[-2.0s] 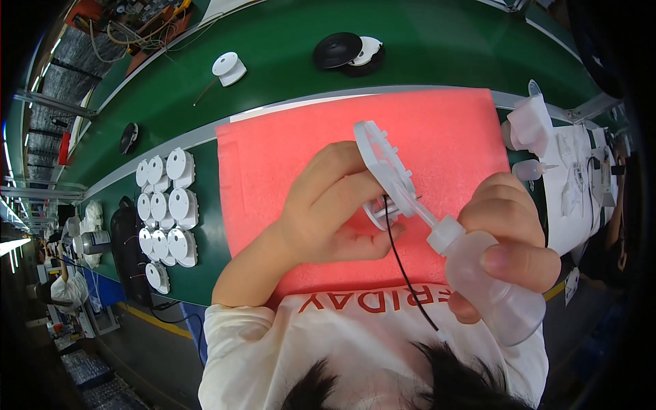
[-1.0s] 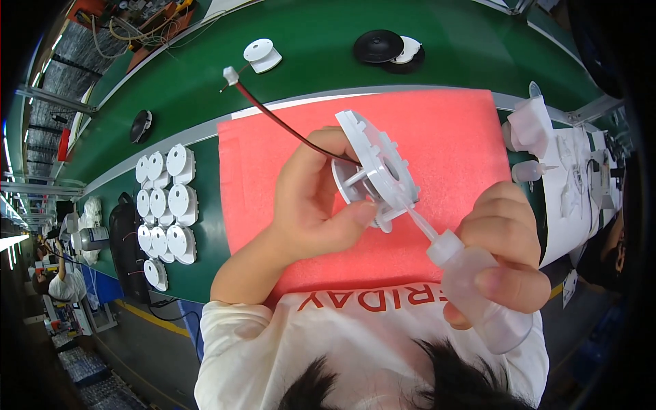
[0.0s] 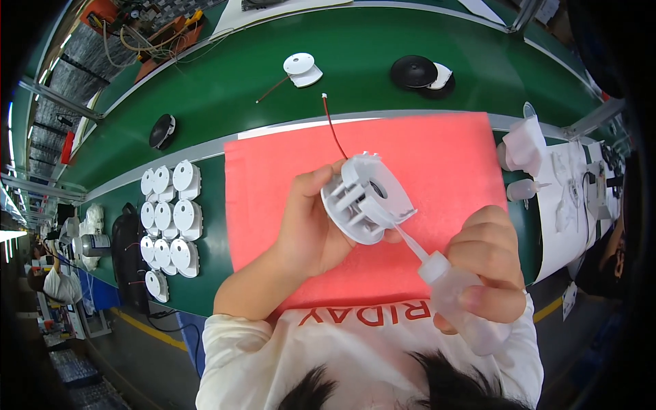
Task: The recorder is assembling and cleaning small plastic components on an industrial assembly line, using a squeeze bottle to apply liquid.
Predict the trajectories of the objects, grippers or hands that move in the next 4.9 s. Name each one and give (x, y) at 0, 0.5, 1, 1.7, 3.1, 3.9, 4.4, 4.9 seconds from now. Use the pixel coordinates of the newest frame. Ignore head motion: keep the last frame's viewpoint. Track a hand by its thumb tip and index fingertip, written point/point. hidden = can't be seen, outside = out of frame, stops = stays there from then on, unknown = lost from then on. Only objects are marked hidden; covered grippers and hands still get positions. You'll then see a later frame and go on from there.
translucent squeeze bottle: (459, 299) (457, 296) (475, 252) (396, 143) (390, 140) (375, 137) (377, 136) (383, 124)
white plastic component with wire: (367, 199) (341, 189) (298, 167) (290, 71) (263, 146) stops
white plastic component with wire: (302, 70) (302, 70) (302, 70) (302, 70) (193, 214) (205, 277) (206, 267) (175, 302)
left hand: (314, 162)/(373, 168) (286, 152)/(365, 156) (244, 147)/(298, 122) (294, 79)/(285, 54) (177, 216)/(184, 192) (209, 281)/(163, 273) (229, 272)/(176, 265) (191, 305)/(158, 304)
right hand: (422, 311)/(468, 298) (419, 303)/(462, 293) (439, 257)/(461, 221) (406, 122)/(391, 138) (408, 112)/(384, 129) (393, 112)/(367, 129) (394, 110)/(368, 126) (409, 103)/(375, 107)

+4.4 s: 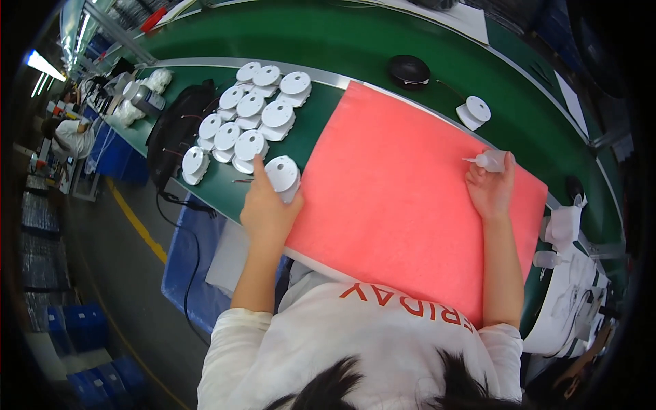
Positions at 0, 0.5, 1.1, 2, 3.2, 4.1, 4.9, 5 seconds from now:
translucent squeeze bottle: (491, 161) (496, 156) (516, 160) (499, 149) (457, 165) stops
white plastic component with wire: (474, 113) (474, 113) (474, 113) (474, 113) (474, 113) (553, 162) (610, 162) (611, 168)
white plastic component with wire: (283, 177) (215, 195) (216, 183) (212, 177) (181, 188) (197, 182) stops
left hand: (299, 195)/(252, 158) (227, 207)/(193, 187) (226, 191)/(198, 182) (221, 187)/(194, 176) (191, 192)/(168, 192) (204, 186)/(179, 182) stops
right hand: (509, 151)/(486, 150) (519, 154)/(495, 141) (533, 164)/(511, 144) (504, 153)/(497, 136) (487, 201)/(489, 156) (540, 155)/(555, 165) (580, 190)/(591, 126) (577, 199)/(592, 130)

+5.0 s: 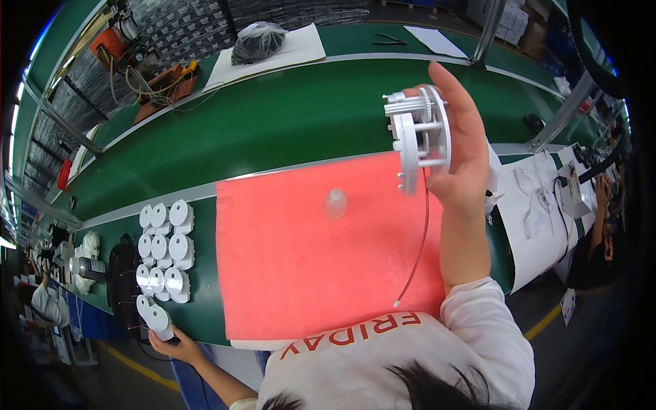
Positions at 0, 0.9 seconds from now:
white plastic component with wire: (418, 135) (369, 110)
right hand: (432, 182)/(430, 67) (375, 123)/(387, 108)

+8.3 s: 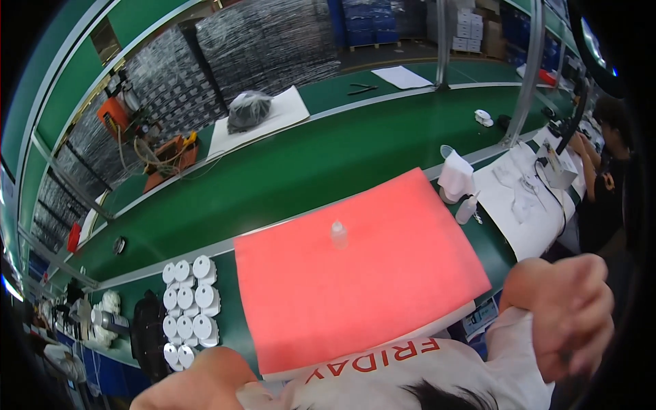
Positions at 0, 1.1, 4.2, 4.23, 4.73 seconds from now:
right hand: (550, 368)/(574, 366) (392, 183)/(386, 181) (390, 192)/(384, 191) stops

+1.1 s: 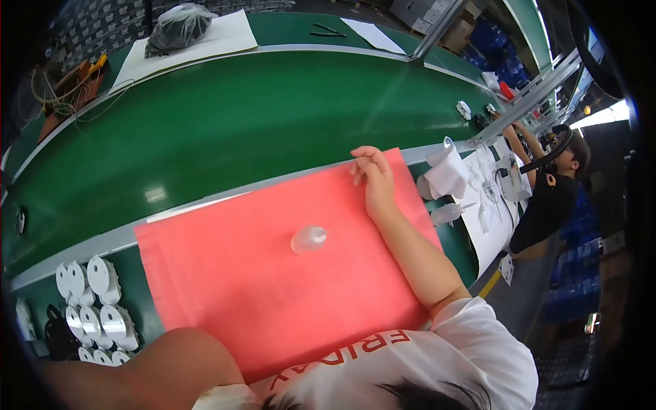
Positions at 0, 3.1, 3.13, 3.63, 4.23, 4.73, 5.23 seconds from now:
right hand: (363, 160)/(354, 156) (358, 172)/(350, 169) stops

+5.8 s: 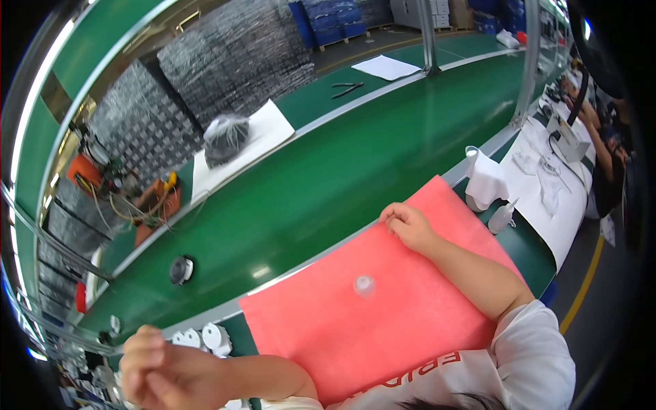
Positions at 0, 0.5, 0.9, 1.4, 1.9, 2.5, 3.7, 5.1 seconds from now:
left hand: (149, 382)/(139, 367) (327, 222)/(329, 217) (329, 233)/(334, 231) (341, 235)/(342, 233) (344, 238)/(346, 235) stops
right hand: (390, 219)/(383, 221) (375, 225)/(369, 225) (369, 227)/(364, 226) (369, 230)/(364, 229) (373, 231)/(367, 232) (374, 233)/(368, 233) (375, 233)/(368, 231) (385, 227)/(379, 227)

